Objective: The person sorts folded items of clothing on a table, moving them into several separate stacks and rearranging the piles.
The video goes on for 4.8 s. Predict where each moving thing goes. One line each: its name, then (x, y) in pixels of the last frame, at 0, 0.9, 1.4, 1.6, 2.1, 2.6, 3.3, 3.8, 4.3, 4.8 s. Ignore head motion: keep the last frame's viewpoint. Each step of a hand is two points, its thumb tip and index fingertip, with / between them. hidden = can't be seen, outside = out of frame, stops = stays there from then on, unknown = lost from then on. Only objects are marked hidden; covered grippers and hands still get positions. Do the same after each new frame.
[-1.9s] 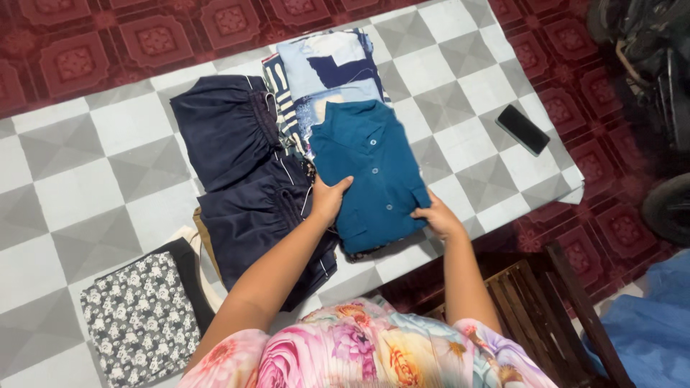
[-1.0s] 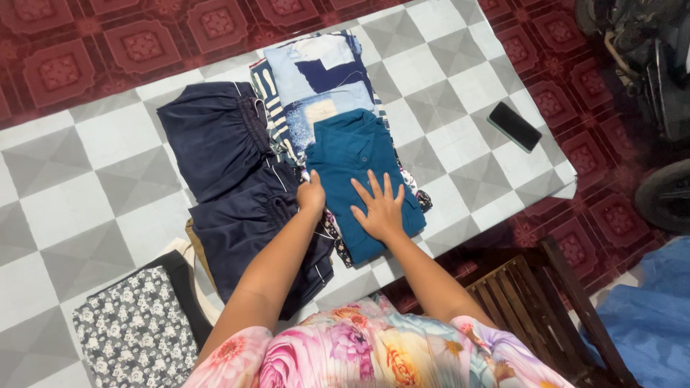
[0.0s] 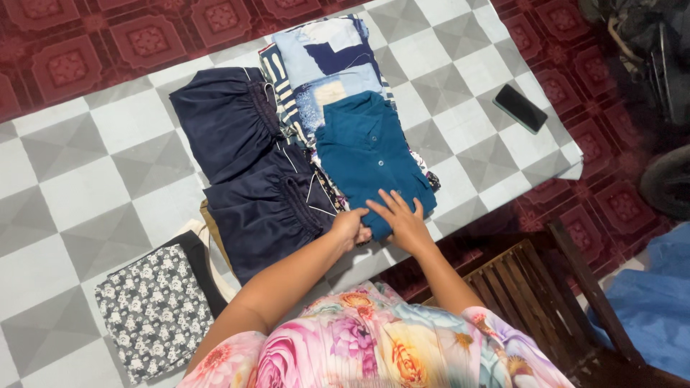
teal button shirt: (373, 164) (345, 213) (247, 220) (213, 236) (73, 186) (118, 199) (72, 192) stops
light blue patchwork garment: (329, 69) (329, 69) (329, 69) (329, 69) (329, 69) (329, 69) (305, 100) (307, 85) (241, 107) (263, 168)
left hand: (366, 210)/(364, 219) (321, 193)/(356, 190) (243, 195)/(281, 183) (209, 206)/(248, 191) (30, 194)/(88, 168) (140, 234)/(136, 237) (128, 203)/(89, 184) (262, 162)/(268, 160) (247, 124)/(277, 120) (262, 135)/(294, 130)
right hand: (389, 240)/(369, 204) (359, 272)/(341, 235) (307, 228)/(309, 200) (276, 227)/(275, 200) (175, 198)/(175, 181) (192, 213)/(195, 176) (287, 153)/(306, 113) (330, 108)/(326, 108) (293, 136)/(286, 121) (304, 165)/(326, 121)

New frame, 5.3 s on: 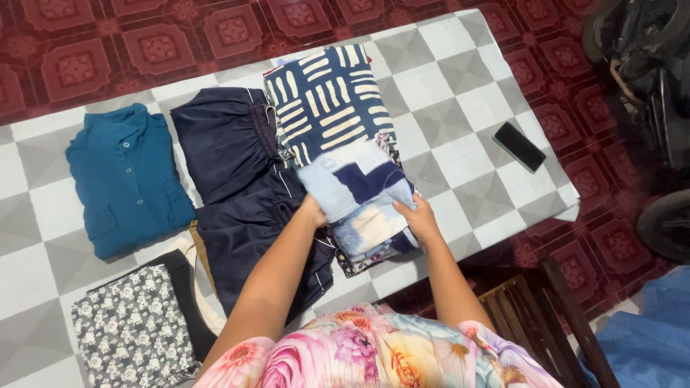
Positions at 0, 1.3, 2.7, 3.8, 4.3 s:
light blue patchwork garment: (360, 199) (361, 212) (356, 222) stops
navy garment with white dashes: (328, 102) (328, 102) (328, 102) (317, 109) (313, 100)
left hand: (322, 172)/(346, 175) (362, 230)/(361, 201) (361, 235)/(359, 202) (362, 236)/(360, 201) (359, 205)/(358, 187)
right hand: (394, 205)/(394, 195) (357, 176)/(354, 167) (331, 175)/(313, 145) (319, 153)/(317, 135) (336, 119)/(335, 128)

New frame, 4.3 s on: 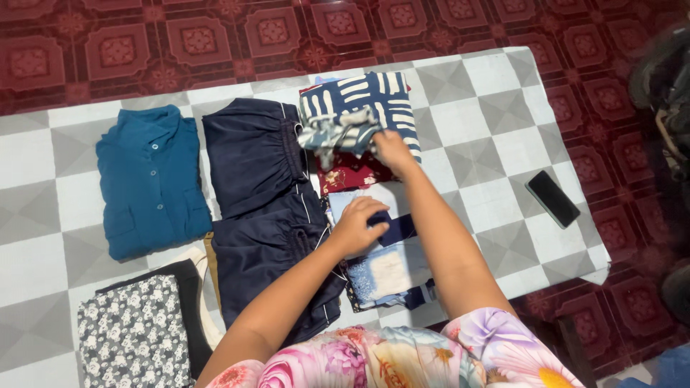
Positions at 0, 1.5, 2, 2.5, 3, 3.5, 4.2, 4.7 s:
navy garment with white dashes: (357, 116) (404, 222) (404, 232) (397, 239) (387, 243) stops
red floral garment: (354, 172) (354, 172) (354, 172) (354, 172) (354, 172) (364, 123) (365, 117) (381, 172)
left hand: (385, 228)/(386, 209) (303, 168)/(337, 158) (409, 239)/(410, 208) (402, 263)/(402, 216) (388, 279)/(390, 218) (391, 271)/(394, 222) (320, 161)/(356, 157) (334, 168)/(372, 164)
right hand: (373, 135)/(369, 144) (388, 287)/(383, 262) (395, 225)/(398, 199) (403, 182)/(407, 177) (333, 203)/(325, 165) (347, 155)/(342, 153) (371, 141)/(367, 146) (363, 232)/(347, 212)

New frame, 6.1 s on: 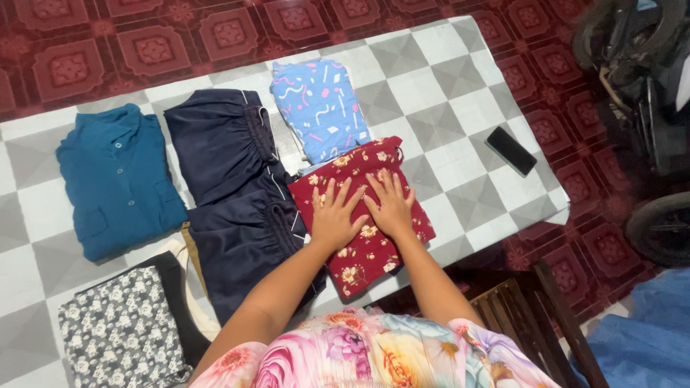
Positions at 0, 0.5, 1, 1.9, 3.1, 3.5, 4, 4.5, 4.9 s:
red floral garment: (361, 216) (359, 220) (334, 275) stops
blue garment with pink and white squiggles: (320, 111) (320, 111) (304, 101) (290, 114) (365, 212) (354, 209) (323, 168) stops
cream butterfly top: hidden hidden hidden (313, 103) (313, 103) (313, 103) (313, 103) (303, 113) (287, 102)
left hand: (367, 215)/(361, 185) (368, 226)/(359, 188) (364, 225)/(352, 190) (279, 157)/(308, 148) (348, 191)/(320, 162) (366, 216)/(356, 180) (368, 234)/(347, 196) (369, 238)/(355, 192) (351, 193)/(349, 174)
right hand: (365, 199)/(367, 176) (364, 159)/(375, 139) (323, 175)/(304, 142) (346, 141)/(327, 126) (364, 194)/(361, 182) (359, 189)/(361, 166) (313, 163)/(306, 154) (330, 156)/(310, 135) (336, 110)/(326, 99)

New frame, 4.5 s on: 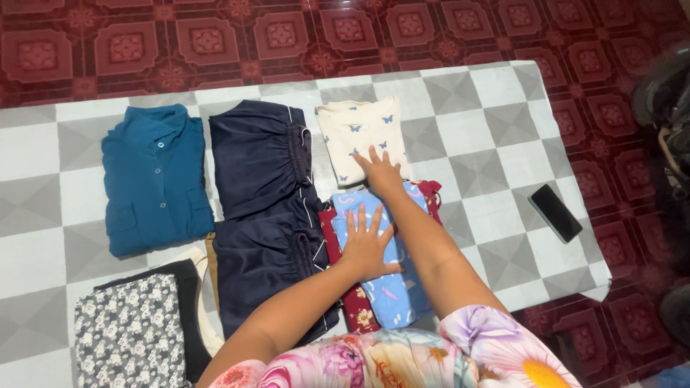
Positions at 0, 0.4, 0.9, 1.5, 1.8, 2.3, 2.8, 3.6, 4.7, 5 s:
cream butterfly top: (362, 139) (352, 130) (387, 229) (404, 265) (400, 271) (395, 256) (403, 256) stops
navy satin shorts: (272, 264) (272, 264) (272, 264) (272, 264) (272, 264) (272, 264) (272, 264) (272, 264) (292, 265) (296, 264)
left hand: (402, 272)/(394, 221) (393, 223)/(390, 201) (331, 190)/(357, 182) (312, 187)/(354, 184) (405, 257)/(394, 225) (399, 255)/(401, 222) (399, 247)/(404, 218) (380, 228)/(376, 197) (261, 273)/(233, 266) (271, 278)/(252, 277)
right hand: (371, 178)/(355, 155) (389, 136)/(381, 124) (405, 256)/(386, 236) (402, 309)/(391, 275) (391, 242)/(385, 217) (415, 211)/(422, 188) (396, 266)/(415, 236) (407, 220)/(418, 194) (294, 332)/(271, 292) (288, 334)/(272, 285)

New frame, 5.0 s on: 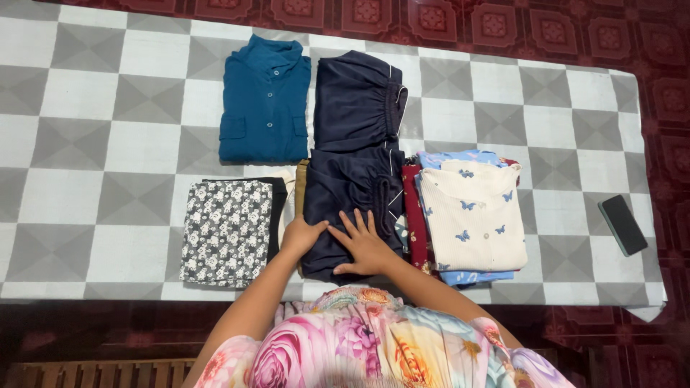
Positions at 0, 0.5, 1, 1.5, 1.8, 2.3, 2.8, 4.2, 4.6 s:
navy satin shorts: (351, 216) (356, 198) (349, 190) (395, 54) (370, 102) (371, 102) (372, 102) (352, 127) (358, 193)
navy satin shorts: (359, 101) (359, 101) (359, 101) (359, 101) (359, 101) (359, 101) (408, 142) hidden hidden
left hand: (326, 223)/(307, 220) (324, 201)/(330, 210) (323, 172)/(358, 177) (345, 36)/(386, 39) (313, 90)/(343, 101) (335, 121)/(318, 112) (343, 143)/(316, 127) (304, 115)/(353, 109) (310, 163)/(353, 163)
right hand: (334, 275)/(328, 228) (359, 236)/(345, 208) (364, 216)/(360, 203) (387, 113)/(376, 80) (355, 144)/(349, 121) (347, 163)/(346, 126) (349, 183)/(345, 136) (375, 164)/(353, 142) (355, 234)/(339, 220)

